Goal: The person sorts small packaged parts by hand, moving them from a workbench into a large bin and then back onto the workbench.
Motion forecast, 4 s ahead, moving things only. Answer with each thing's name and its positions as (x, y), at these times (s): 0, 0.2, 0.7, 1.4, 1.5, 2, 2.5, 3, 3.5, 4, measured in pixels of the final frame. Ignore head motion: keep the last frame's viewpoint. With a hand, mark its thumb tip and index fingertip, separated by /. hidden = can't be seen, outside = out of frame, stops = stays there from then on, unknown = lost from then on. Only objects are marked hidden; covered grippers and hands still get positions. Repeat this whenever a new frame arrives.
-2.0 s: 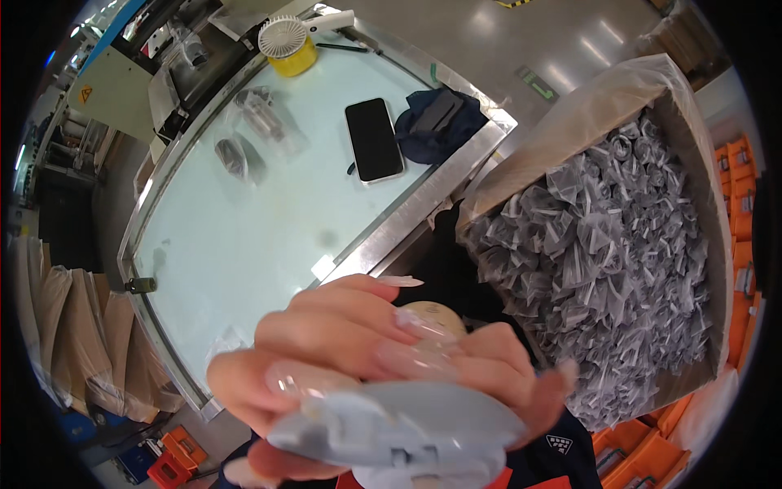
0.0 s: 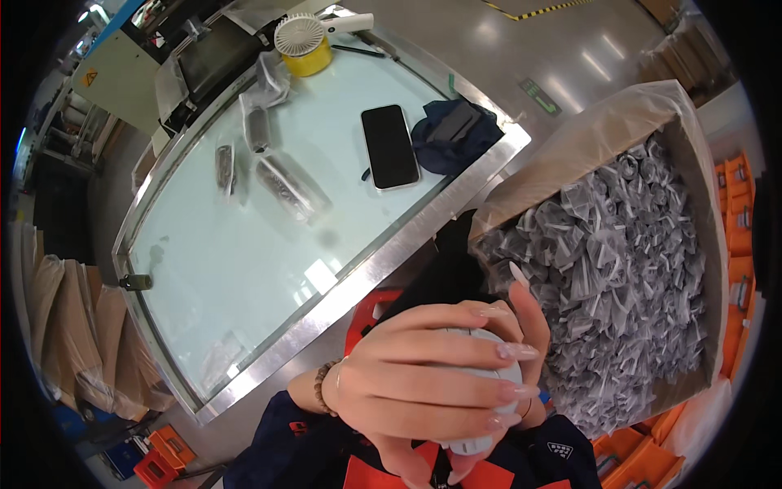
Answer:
beige drink bottle with pale blue lid: (464, 385) (461, 382) (404, 349) (235, 302) (177, 294) (143, 332) stops
dark part in clear bag: (291, 186) (291, 186) (291, 186) (291, 186) (233, 168) (213, 278) (216, 304) (251, 250) (235, 252) (249, 241)
dark part in clear bag: (225, 169) (225, 169) (225, 169) (225, 169) (225, 169) (225, 169) (184, 167) (192, 213) (177, 227) (197, 230)
dark part in clear bag: (257, 125) (257, 125) (257, 125) (257, 125) (257, 125) (257, 125) (257, 125) (257, 125) (208, 208) (259, 219)
dark part in clear bag: hidden (275, 95) (275, 95) (275, 95) (275, 95) (275, 95) (275, 95) (275, 95) (275, 95) (256, 96)
left hand: outside/(494, 415) outside/(464, 411) (378, 457)/(410, 373) (237, 326)/(188, 290) (179, 303)/(138, 286) (133, 326)/(112, 326) (245, 316)/(211, 295) (299, 267)/(262, 225) (270, 260)/(245, 231) (302, 257)/(263, 224)
right hand: (430, 421)/(495, 309) (426, 452)/(504, 280) (392, 418)/(422, 254) (280, 247)/(290, 175) (291, 214)/(295, 163) (272, 317)/(260, 287) (252, 219)/(252, 212) (280, 199)/(274, 171) (265, 231)/(262, 205) (273, 99)/(259, 89)

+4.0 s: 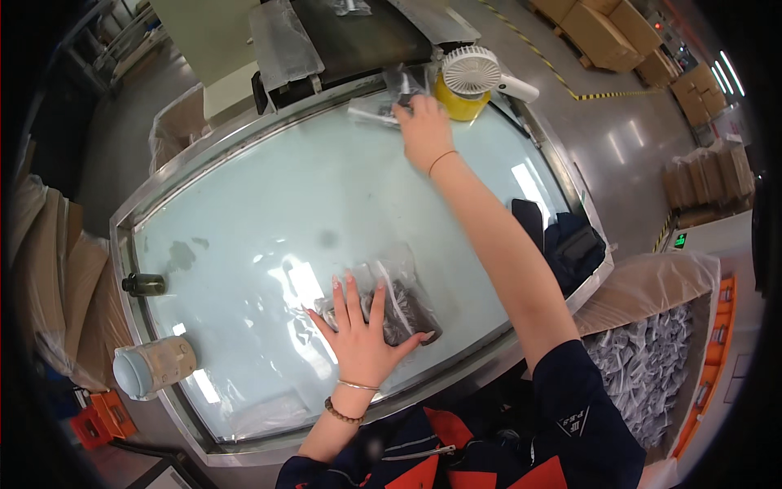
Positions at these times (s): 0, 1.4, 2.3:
dark part in clear bag: (390, 323) (392, 312) (403, 308)
dark part in clear bag: (413, 308) (413, 308) (456, 290)
dark part in clear bag: (386, 114) (462, 322) (462, 322)
dark part in clear bag: (408, 88) (408, 153) (451, 210)
left hand: (420, 337)/(380, 288) (422, 332)/(383, 289) (348, 330)/(306, 279)
right hand: (407, 129)/(394, 108) (421, 176)/(398, 147) (441, 320)/(473, 260)

